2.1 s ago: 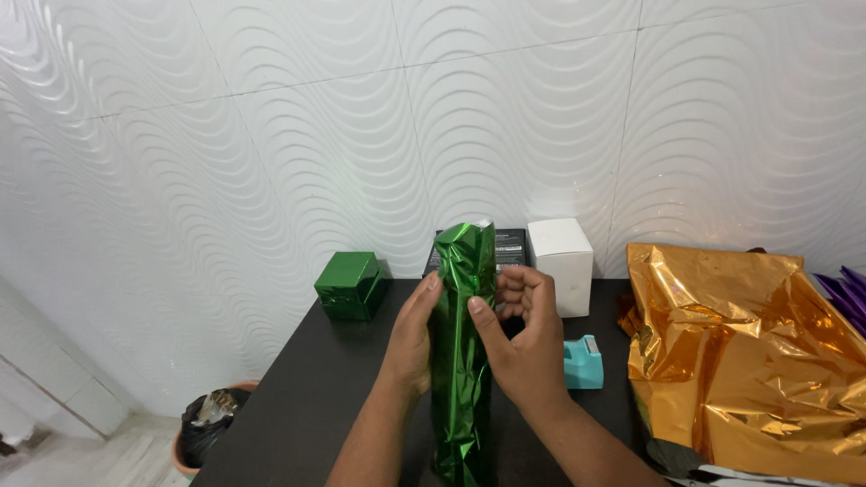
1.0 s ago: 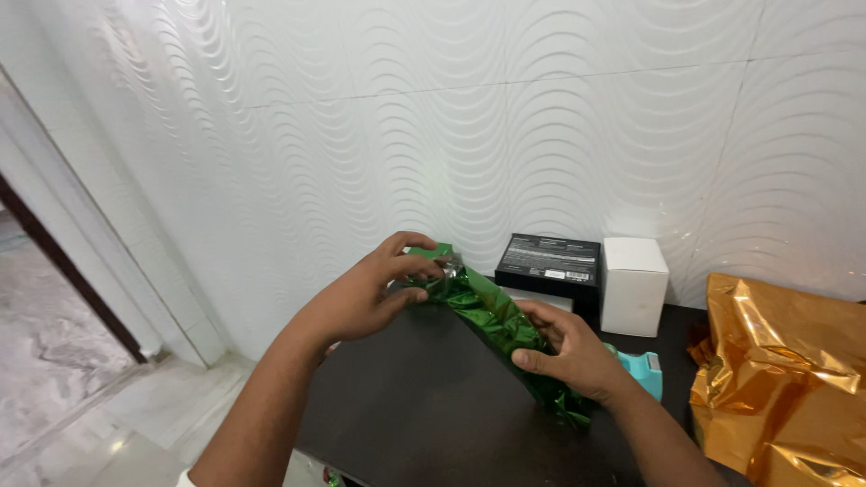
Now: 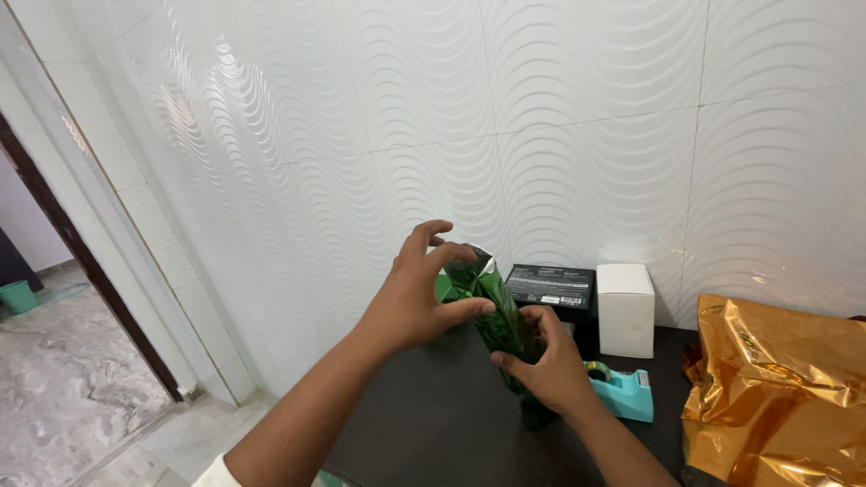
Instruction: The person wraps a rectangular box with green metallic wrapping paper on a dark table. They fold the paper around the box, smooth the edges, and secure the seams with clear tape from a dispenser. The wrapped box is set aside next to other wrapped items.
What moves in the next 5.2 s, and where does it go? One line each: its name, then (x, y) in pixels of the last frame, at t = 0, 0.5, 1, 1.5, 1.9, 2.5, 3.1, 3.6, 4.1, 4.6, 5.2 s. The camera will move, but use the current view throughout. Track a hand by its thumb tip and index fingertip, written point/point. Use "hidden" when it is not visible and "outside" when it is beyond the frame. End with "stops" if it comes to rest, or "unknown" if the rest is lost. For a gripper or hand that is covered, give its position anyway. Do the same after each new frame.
long box in green metallic wrapping paper: (503, 331) (510, 333) (514, 333) (511, 329) (529, 326) (528, 341) (539, 376) (552, 372) (558, 377) (545, 380) (530, 387)
left hand: (488, 312)/(471, 262) (484, 263)/(477, 264) (505, 289)/(497, 244) (483, 245)/(478, 223) (463, 218)/(472, 229) (526, 279)/(525, 269) (534, 308)/(534, 296) (537, 304)/(548, 314) (537, 309)/(548, 316) (535, 308)/(545, 313) (497, 293)/(502, 308)
right hand: (492, 356)/(518, 315) (491, 358)/(524, 320) (496, 353)/(533, 317) (496, 357)/(529, 323) (514, 337)/(539, 308) (522, 325)/(560, 303) (553, 312)/(558, 324) (576, 310)/(563, 318) (572, 310)/(560, 321) (560, 312)/(556, 321) (505, 345)/(528, 324)

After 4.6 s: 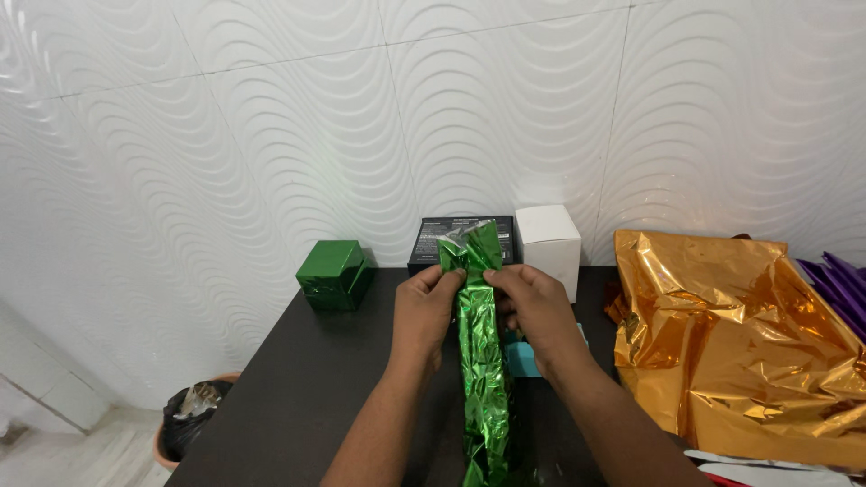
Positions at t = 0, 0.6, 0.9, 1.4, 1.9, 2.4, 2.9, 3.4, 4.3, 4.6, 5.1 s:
long box in green metallic wrapping paper: (482, 349) (466, 358) (481, 357) (475, 354) (474, 362) (486, 370) (489, 357) (492, 353) (497, 356) (484, 354) (493, 347)
left hand: (461, 269)/(473, 272) (415, 255)/(422, 272) (381, 248)/(392, 262) (454, 263)/(453, 264) (443, 267)/(445, 266) (472, 272)/(472, 267) (472, 282)/(479, 288) (475, 281)/(484, 280) (489, 284)/(492, 278) (482, 280)/(484, 274) (473, 274)/(475, 267)
right hand: (491, 271)/(486, 280) (435, 322)/(455, 287) (447, 327)/(457, 295) (443, 320)/(473, 281) (446, 325)/(462, 287) (483, 290)/(483, 293) (498, 275)/(493, 276) (500, 272)/(497, 268) (502, 276)/(497, 269) (500, 276)/(495, 270) (499, 278)/(495, 262)

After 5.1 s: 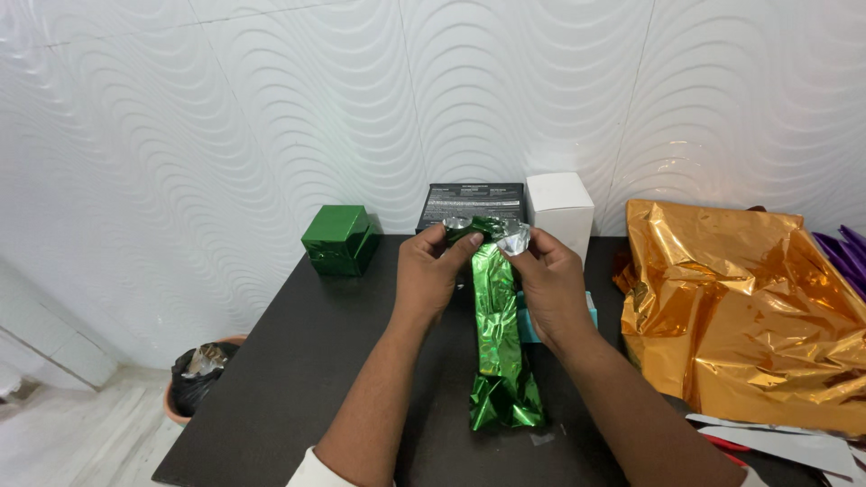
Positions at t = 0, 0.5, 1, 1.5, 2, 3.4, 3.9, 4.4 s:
long box in green metallic wrapping paper: (497, 313) (510, 314) (489, 318) (469, 314) (472, 310) (519, 276) (477, 284) (452, 320)
left hand: (478, 239)/(480, 233) (485, 253)/(485, 237) (468, 247)/(472, 231) (457, 239)/(460, 225) (450, 233)/(448, 224) (474, 254)/(451, 225) (460, 223)/(437, 182) (466, 273)/(465, 212)
right hand: (505, 244)/(500, 228) (509, 236)/(504, 223) (511, 244)/(500, 228) (506, 245)/(494, 230) (491, 256)/(480, 231) (537, 241)/(520, 215) (519, 228)/(507, 191) (495, 253)/(504, 208)

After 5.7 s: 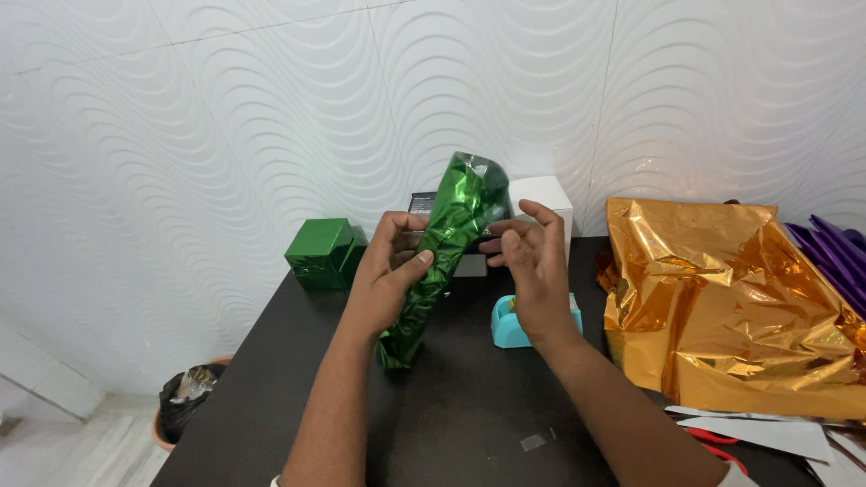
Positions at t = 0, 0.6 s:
long box in green metallic wrapping paper: (436, 260) (402, 293)
left hand: (431, 255)/(428, 221) (406, 283)/(424, 248)
right hand: (510, 236)/(520, 207) (461, 272)/(492, 211)

